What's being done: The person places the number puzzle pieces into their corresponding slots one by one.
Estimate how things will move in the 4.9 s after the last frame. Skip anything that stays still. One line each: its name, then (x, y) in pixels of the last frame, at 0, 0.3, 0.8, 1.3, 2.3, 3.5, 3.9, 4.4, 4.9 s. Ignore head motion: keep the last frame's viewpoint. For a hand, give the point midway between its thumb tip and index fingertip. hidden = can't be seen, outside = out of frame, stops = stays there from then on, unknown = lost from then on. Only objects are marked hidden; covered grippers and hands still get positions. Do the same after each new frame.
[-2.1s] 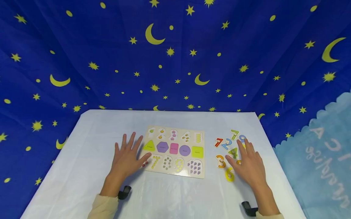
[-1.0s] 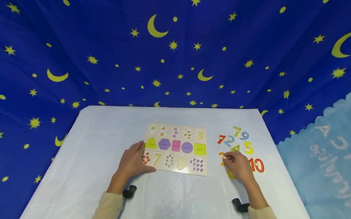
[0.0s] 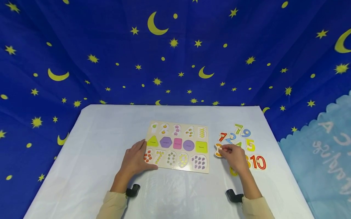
orange number 3 puzzle piece: (219, 151) (218, 149) (214, 144) (208, 143) (198, 139) (187, 134) (183, 132) (179, 132) (176, 131)
right hand: (220, 149) (218, 148) (214, 143) (209, 142) (198, 138) (188, 134) (184, 132) (179, 131) (176, 131)

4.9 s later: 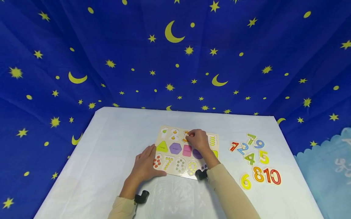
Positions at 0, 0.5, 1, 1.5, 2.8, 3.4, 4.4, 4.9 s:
red number 1 puzzle piece: (234, 147) (234, 147) (234, 147) (234, 147) (234, 146) (234, 146) (229, 146) (225, 144)
right hand: (186, 137) (188, 136) (196, 140) (207, 143) (235, 145) (234, 145) (230, 144) (226, 142)

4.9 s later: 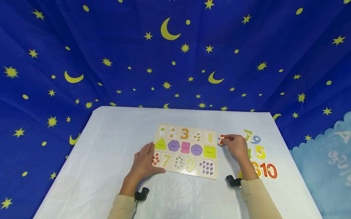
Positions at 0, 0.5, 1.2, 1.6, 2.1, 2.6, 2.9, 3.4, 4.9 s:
red number 1 puzzle piece: (222, 141) (216, 140) (207, 139) (201, 138) (197, 137) (191, 137) (187, 137) (183, 134) (167, 133)
right hand: (223, 139) (216, 138) (207, 137) (202, 136) (196, 136) (190, 136) (187, 136) (183, 133) (167, 132)

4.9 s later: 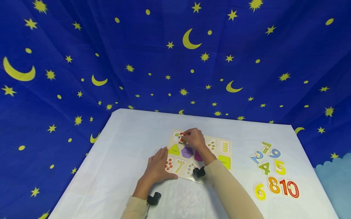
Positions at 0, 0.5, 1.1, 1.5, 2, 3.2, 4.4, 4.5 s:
right hand: (181, 137) (178, 136) (177, 136) (175, 135) (178, 134) (192, 143) (208, 145) (209, 145)

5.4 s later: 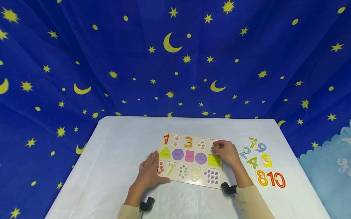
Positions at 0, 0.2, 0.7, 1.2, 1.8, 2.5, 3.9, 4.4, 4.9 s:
blue number 2 puzzle piece: (245, 153) (245, 153) hidden hidden (244, 153) (245, 153) (226, 148) (216, 147) (210, 145)
right hand: (212, 146) (217, 146) (227, 146) (238, 147) (245, 150) (245, 152) (227, 146) (217, 146) (210, 144)

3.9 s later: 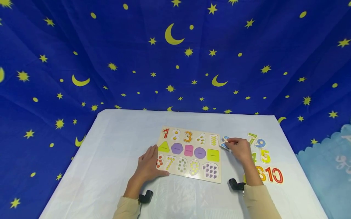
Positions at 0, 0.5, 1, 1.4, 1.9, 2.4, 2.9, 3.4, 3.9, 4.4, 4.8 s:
blue number 2 puzzle piece: (225, 144) (215, 142) (209, 140) (202, 139) (198, 138) (190, 138) (183, 137) (177, 136) stops
right hand: (226, 142) (216, 141) (209, 139) (203, 138) (198, 137) (190, 136) (183, 136) (178, 136) stops

